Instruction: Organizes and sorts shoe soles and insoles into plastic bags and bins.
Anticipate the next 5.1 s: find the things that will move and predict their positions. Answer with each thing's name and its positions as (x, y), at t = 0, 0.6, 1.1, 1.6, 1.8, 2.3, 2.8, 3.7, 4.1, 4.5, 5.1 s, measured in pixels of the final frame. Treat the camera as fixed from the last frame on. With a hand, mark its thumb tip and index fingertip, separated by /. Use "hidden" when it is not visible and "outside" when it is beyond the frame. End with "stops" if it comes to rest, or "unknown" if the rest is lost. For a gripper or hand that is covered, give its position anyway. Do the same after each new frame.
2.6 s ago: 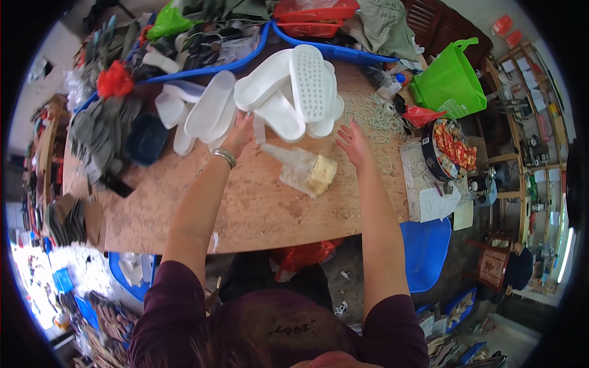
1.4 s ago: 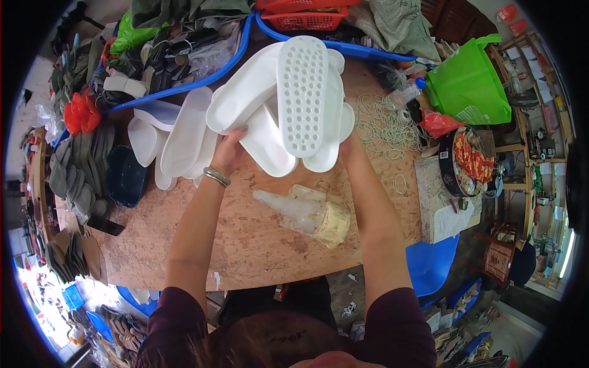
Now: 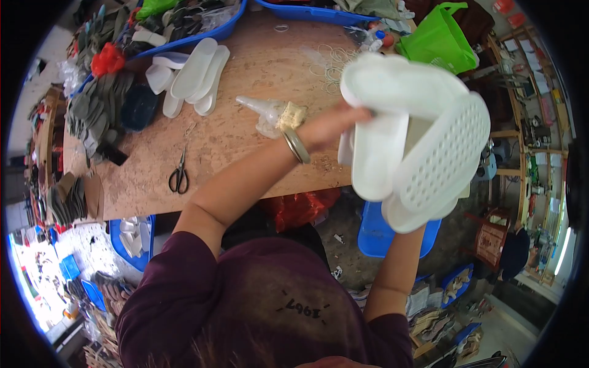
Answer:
large stack of white shoe soles: (414, 138) (353, 216) (243, 198) (203, 129) (181, 129) stops
glue bottle on clear holder: (276, 116) (276, 116) (276, 116) (276, 116) (276, 116) (287, 130) (294, 132) (291, 125) (278, 94) (275, 90) (280, 86)
left hand: (370, 114)/(381, 107) (296, 227)/(309, 197) (180, 212)/(190, 189) (164, 149)/(169, 142) (161, 148)/(164, 143) (149, 162)/(163, 155) (221, 214)/(213, 196) (251, 226)/(253, 217) (150, 183)/(156, 181) (150, 127)/(155, 127) (147, 130)/(150, 128)
right hand: (417, 168)/(405, 165) (359, 266)/(347, 267) (278, 215)/(265, 215) (261, 136)/(253, 135) (264, 148)/(269, 143) (276, 118)/(279, 99) (282, 121)/(288, 92) (305, 134)/(307, 92) (295, 102)/(302, 64) (285, 111)/(306, 80) (297, 104)/(316, 78)

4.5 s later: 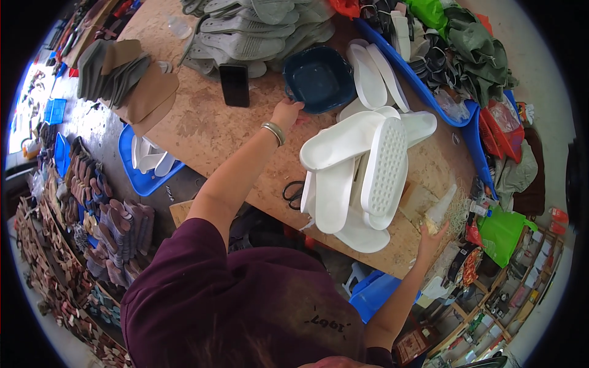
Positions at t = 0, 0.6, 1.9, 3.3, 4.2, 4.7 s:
glue bottle on clear holder: (433, 210) (434, 209) (442, 180) stops
small dark teal basin: (318, 79) (318, 76) (341, 73) (378, 163) (426, 269) (399, 257)
left hand: (302, 104)/(302, 104) (297, 104)/(300, 105) (304, 99)/(308, 99) (324, 177)/(331, 148) (394, 249)/(408, 233) (295, 222)/(314, 219)
right hand: (423, 226)/(448, 220) (430, 226)/(451, 222) (456, 192)/(470, 185) (405, 221)/(408, 202) (420, 314)/(431, 315) (397, 275)/(395, 274)

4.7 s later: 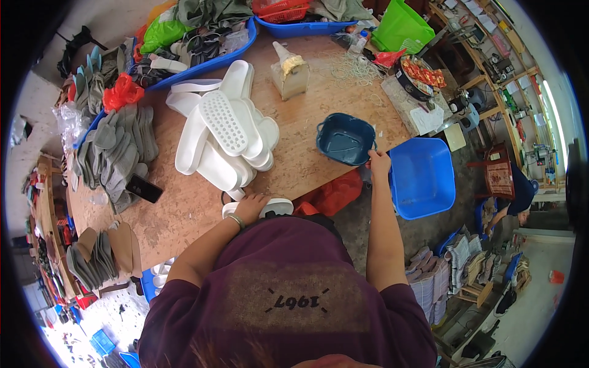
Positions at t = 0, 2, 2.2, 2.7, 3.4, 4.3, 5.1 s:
large stack of white shoe soles: (225, 138) (251, 144) (252, 142) (405, 188) (420, 176) stops
small dark teal basin: (346, 139) (357, 108) stops
white shoe sole: hidden hidden hidden (243, 156) (243, 156) (239, 156) (225, 92)
left hand: (261, 214)/(268, 197) (204, 167)/(216, 162) (196, 168)/(206, 161) (390, 183)/(385, 165) (404, 182)/(400, 180) (239, 171)/(223, 170) (226, 97)/(223, 100)
right hand: (370, 149)/(369, 152) (284, 125)/(273, 123) (294, 125)/(277, 121) (439, 220)/(433, 210) (405, 212)/(408, 221) (303, 146)/(309, 130) (256, 89)/(259, 90)

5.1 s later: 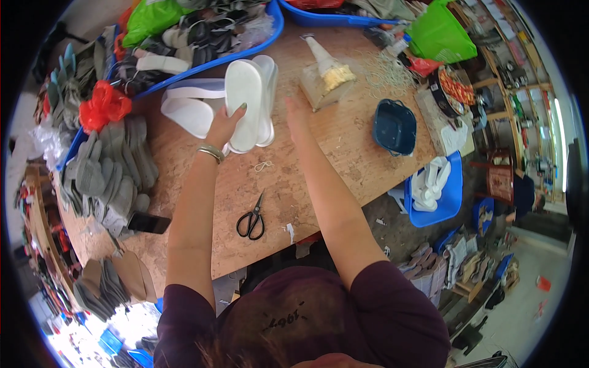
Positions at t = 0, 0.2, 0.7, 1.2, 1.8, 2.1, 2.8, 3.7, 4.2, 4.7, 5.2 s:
white shoe sole: (243, 103) (236, 99) (239, 105) (408, 222) hidden hidden hidden hidden hidden hidden hidden
small bunch of white shoe soles: (264, 97) (258, 100) (266, 108) (418, 214) hidden hidden hidden hidden hidden hidden hidden
pair of white shoe soles: (195, 90) (195, 90) (195, 90) (195, 90) (195, 90) (195, 90) (199, 112) (334, 207) (461, 230) hidden hidden
white shoe sole: hidden hidden hidden hidden hidden hidden hidden (195, 114) (195, 114) (195, 114) (180, 115)
left hand: (243, 108)/(237, 108) (235, 110)/(225, 105) (243, 114)/(236, 108) (403, 237)/(398, 213) (360, 232)/(356, 221) (247, 199)/(239, 193) (197, 128)/(193, 126) (313, 235)/(306, 212) (448, 251)/(452, 228) (261, 272)/(261, 273) (249, 311)/(245, 308)
right hand: (282, 98)/(283, 97) (260, 100)/(250, 111) (269, 109)/(262, 117) (403, 231)/(395, 222) (372, 242)/(370, 238) (337, 211)/(330, 207) (234, 117)/(233, 116) (335, 223)/(334, 206) (437, 230)/(436, 226) (320, 193)/(318, 186) (193, 142)/(193, 116)

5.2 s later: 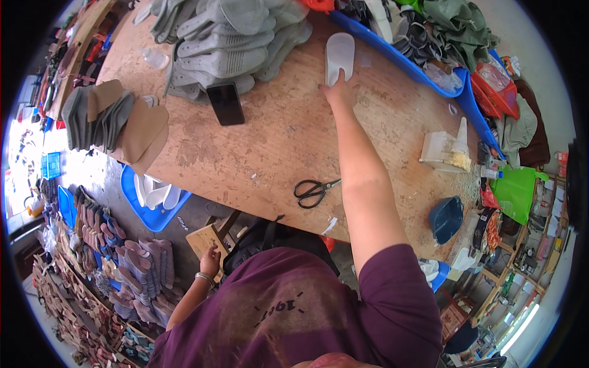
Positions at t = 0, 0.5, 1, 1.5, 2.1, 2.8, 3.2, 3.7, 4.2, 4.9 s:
black scissors: (315, 191) (311, 187) (321, 166) (413, 203) stops
white shoe sole: (340, 59) (354, 148) (451, 311) (459, 303) (448, 296) hidden hidden hidden hidden hidden
left hand: (218, 252)/(216, 247) (306, 196)/(304, 184) (316, 174)/(310, 174) (360, 219)/(362, 211) (241, 227)/(241, 224) (254, 260)/(250, 247) (261, 244)/(266, 239) (272, 263)/(274, 260) (296, 275)/(295, 270) (383, 310)/(383, 308)
right hand: (325, 86)/(345, 70) (366, 184)/(365, 174) (442, 315)/(441, 312) (456, 309)/(454, 306) (446, 307)/(444, 303) (361, 306)/(358, 306) (365, 285)/(362, 285) (309, 310)/(305, 307) (324, 324)/(325, 320) (346, 337)/(346, 334)

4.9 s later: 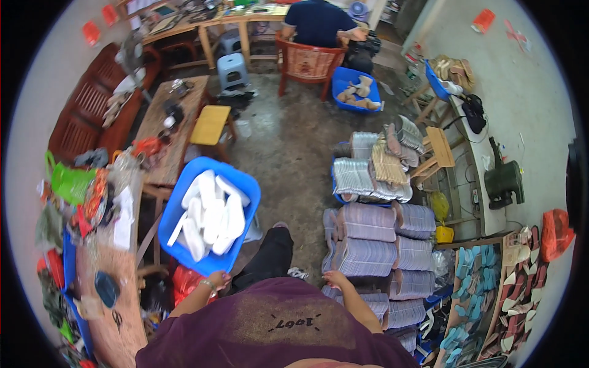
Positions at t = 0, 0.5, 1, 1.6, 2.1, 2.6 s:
left hand: (230, 279)/(229, 280) (282, 135)/(288, 129) (297, 90)/(296, 92) (309, 82)/(306, 85) (358, 88)/(356, 90) (387, 86)/(384, 88)
right hand: (322, 279)/(321, 276) (347, 227)/(345, 226) (348, 159)/(347, 160) (368, 104)/(369, 108) (402, 129)/(401, 130) (426, 113)/(424, 114)

